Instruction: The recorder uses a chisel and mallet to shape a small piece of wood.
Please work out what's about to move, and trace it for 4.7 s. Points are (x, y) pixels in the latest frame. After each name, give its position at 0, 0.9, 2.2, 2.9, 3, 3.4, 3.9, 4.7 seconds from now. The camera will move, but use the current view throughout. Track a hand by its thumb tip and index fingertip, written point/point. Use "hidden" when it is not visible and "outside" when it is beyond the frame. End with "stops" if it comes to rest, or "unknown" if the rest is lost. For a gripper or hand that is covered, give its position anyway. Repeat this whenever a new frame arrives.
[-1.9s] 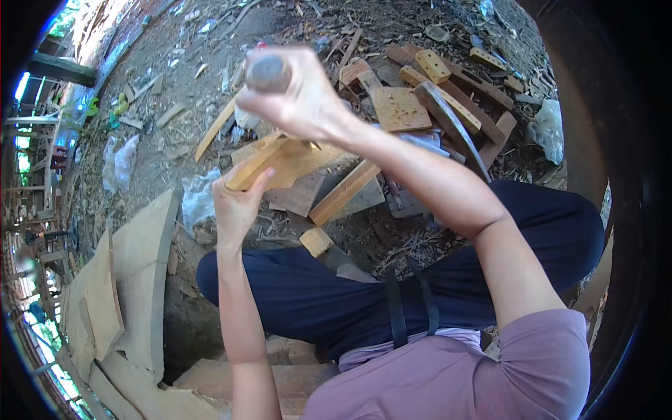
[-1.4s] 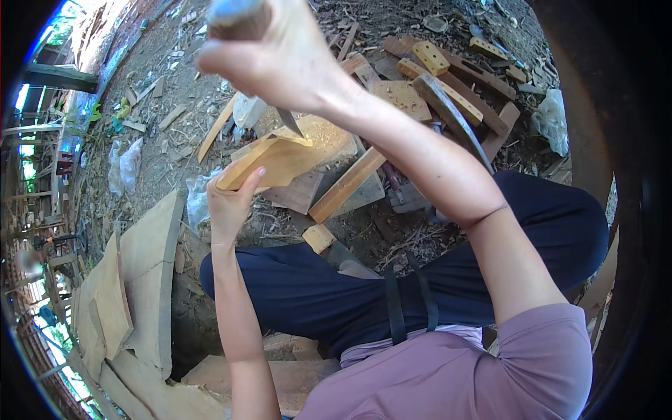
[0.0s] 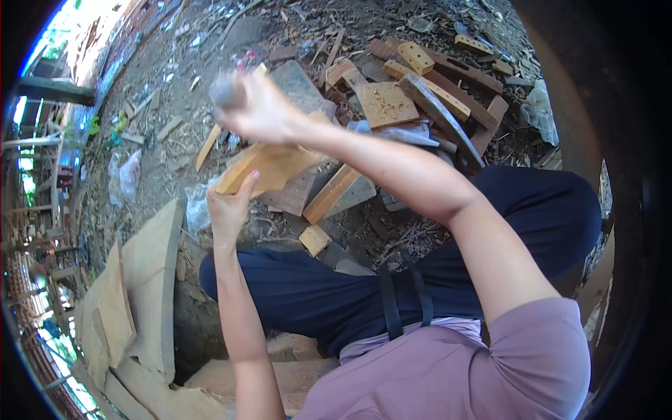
wood-handled chisel: (235, 101) (224, 84) (204, 52) (215, 88) (206, 56) (227, 50) (238, 116) (219, 89)
small angled piece of yellow wood: (268, 168) (259, 167) (255, 170) (254, 173) (255, 173) (253, 173) (262, 174) (262, 170)
right hand: (221, 112)/(227, 114) (189, 97)/(197, 92) (159, 88)/(150, 70) (184, 112)/(197, 105) (165, 82)/(157, 75) (188, 82)/(187, 68) (223, 120)/(226, 118) (194, 112)/(192, 102)

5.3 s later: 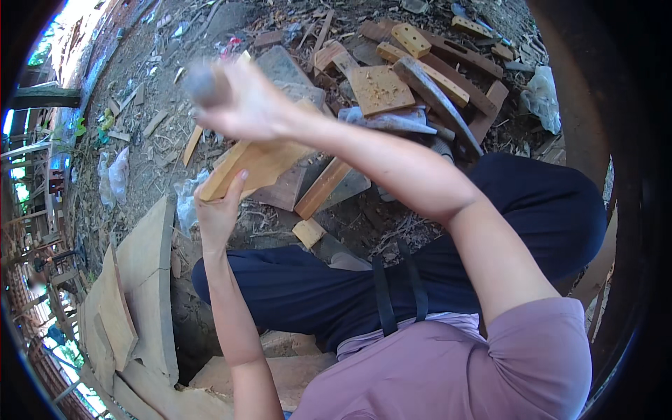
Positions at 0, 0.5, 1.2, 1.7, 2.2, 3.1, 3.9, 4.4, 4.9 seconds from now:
wood-handled chisel: (217, 92) (219, 71) (205, 75) (178, 68) (221, 49) (318, 90) (314, 92) (303, 96) (295, 99)
small angled piece of yellow wood: (253, 166) (251, 164) (252, 165) (247, 166) (245, 160) (269, 147) (256, 149) (248, 151) (225, 154)
left hand: (243, 175)/(240, 167) (242, 173)/(239, 163) (244, 174)/(239, 161) (239, 175)/(235, 166) (231, 168)/(226, 158) (328, 169)/(285, 127) (299, 177)/(276, 143) (258, 173)/(253, 145) (203, 162)/(188, 149)
right hand: (204, 111)/(204, 108) (181, 88)/(190, 81) (166, 98)/(156, 80) (142, 105)/(124, 85) (178, 78)/(164, 57) (279, 82)/(297, 86) (274, 90)/(293, 93) (269, 98)/(286, 100) (260, 103)/(280, 101)

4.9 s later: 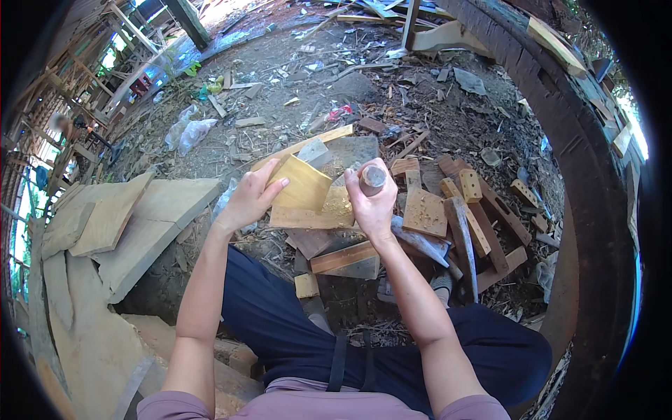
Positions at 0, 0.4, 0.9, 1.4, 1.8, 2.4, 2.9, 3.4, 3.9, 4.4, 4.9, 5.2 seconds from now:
wood-handled chisel: (370, 184) (372, 184) (381, 176) (367, 189) (367, 167) (341, 157) (334, 155) (332, 154) (334, 151) (329, 150) (333, 156) (332, 159)
small angled piece of yellow wood: (301, 186) (298, 188) (315, 201) (320, 205) (323, 199) (330, 203) (330, 203) (330, 203) (330, 204) (320, 201) (322, 208) (322, 208)
left hand: (285, 180)/(280, 164) (283, 179)/(282, 156) (313, 227)/(330, 208) (331, 243)/(320, 193) (334, 227)/(323, 195) (333, 193)/(328, 175) unknown
right hand: (348, 171)/(360, 179) (350, 171)/(361, 178) (359, 165)/(368, 173) (341, 180)/(350, 185) (346, 149)/(353, 160) (320, 142)/(329, 150) (313, 139)/(321, 147) (312, 140)/(319, 149) (311, 139)/(319, 145) (308, 144)/(315, 141) (436, 185)/(447, 176) (463, 256)/(485, 238)

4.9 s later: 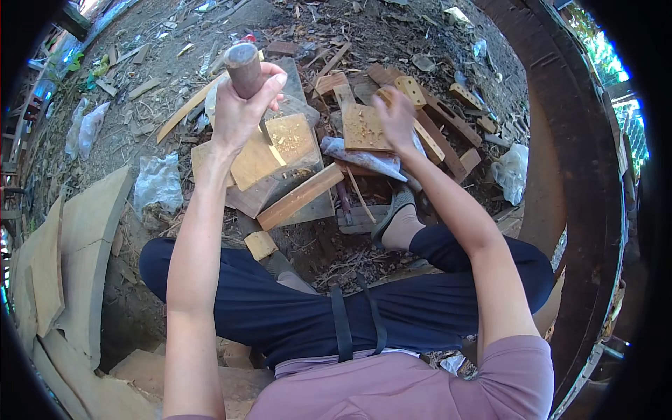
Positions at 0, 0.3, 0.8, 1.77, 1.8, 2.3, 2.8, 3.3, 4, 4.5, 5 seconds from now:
wood-handled chisel: (250, 89) (249, 94) (220, 94) (253, 97) (249, 98) (256, 92) (257, 96) (259, 92) (249, 100) (207, 131) (195, 165)
long wooden club mallet: (417, 149) (412, 151) (407, 136) (294, 72) (300, 73) (302, 56) (270, 83) (275, 66) (283, 94) (318, 169) (314, 173)
left hand: (280, 79)/(282, 77) (280, 87)/(278, 87) (244, 71)/(245, 78) (281, 87)/(280, 91) (278, 88)/(277, 92) (282, 91)/(283, 95) (282, 89)/(283, 95) (286, 90)/(275, 105) (279, 99)/(272, 102) (235, 122)/(233, 121) (180, 152)/(181, 144)
right hand: (374, 99)/(384, 87) (412, 166)/(430, 144) (405, 148)/(416, 135) (287, 87)/(304, 38) (288, 96)/(301, 50) (266, 77)/(300, 19) (279, 100)/(297, 45) (275, 96)/(307, 54) (272, 114)/(295, 73) (297, 171)/(316, 146) (293, 168)/(318, 149)

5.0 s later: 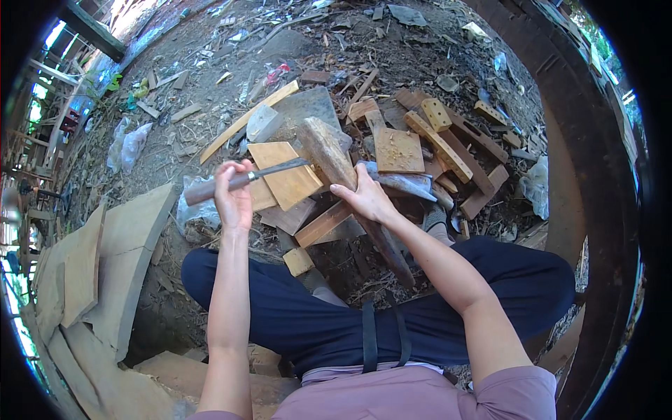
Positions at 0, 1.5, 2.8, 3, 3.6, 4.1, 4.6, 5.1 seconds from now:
wood-handled chisel: (242, 180) (242, 145) (256, 135) (259, 124) (255, 130) (258, 134) (258, 131) (243, 152)
long wooden club mallet: (353, 191) (353, 189) (344, 142) (302, 83) (291, 78) (270, 92) (295, 105) (361, 185)
left hand: (228, 167)/(229, 160) (231, 121)/(236, 130) (267, 115)/(267, 117) (281, 106)/(280, 108) (269, 111)/(273, 117) (274, 112)/(273, 112) (272, 116)/(273, 120) (249, 130)/(247, 133)
right hand: (333, 186)/(356, 169) (336, 187)/(355, 174) (320, 142)/(343, 127) (279, 117)/(307, 74) (274, 106)/(288, 68) (251, 117)/(262, 68) (285, 133)/(296, 88) (340, 182)/(360, 169)

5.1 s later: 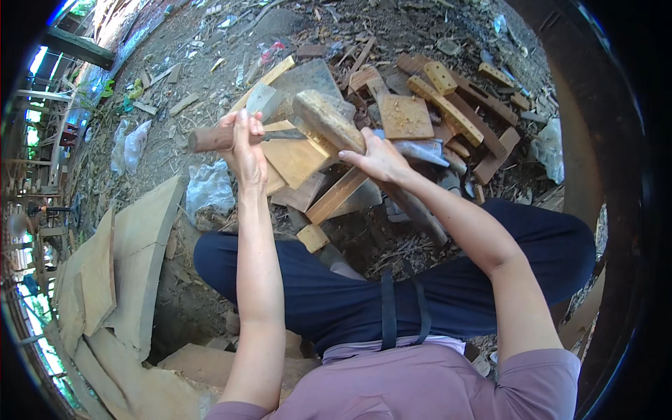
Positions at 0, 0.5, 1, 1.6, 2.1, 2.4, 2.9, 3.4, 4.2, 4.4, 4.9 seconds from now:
wood-handled chisel: (239, 136) (215, 150) (292, 181) (223, 127) (243, 132) (249, 141) (258, 139) (256, 143) (252, 150) (248, 143) (238, 128)
small angled piece of yellow wood: (293, 156) (295, 154) (285, 149) (304, 165) stops
long wooden club mallet: (365, 155) (366, 158) (364, 159) (365, 158) (361, 156) (360, 155) (367, 154) (306, 122) (305, 117) (299, 132) (363, 138)
left hand: (243, 113)/(241, 117) (190, 128)/(198, 127) (320, 181)/(304, 141) (221, 93)/(221, 98) (245, 100)/(250, 115) (244, 107)/(251, 120) (261, 106)/(267, 119) (270, 123)/(250, 122) (265, 122)/(255, 118) (264, 127)/(252, 124) (233, 99)/(231, 104)
right hand: (343, 155)/(363, 140) (343, 152)/(352, 142) (340, 147)/(349, 138) (344, 150)/(353, 142) (342, 152)/(352, 142) (341, 150)/(355, 136) (343, 146)/(362, 135) (297, 142)/(305, 96) (297, 137)/(294, 84) (273, 158)/(284, 99) (331, 136)/(348, 116)

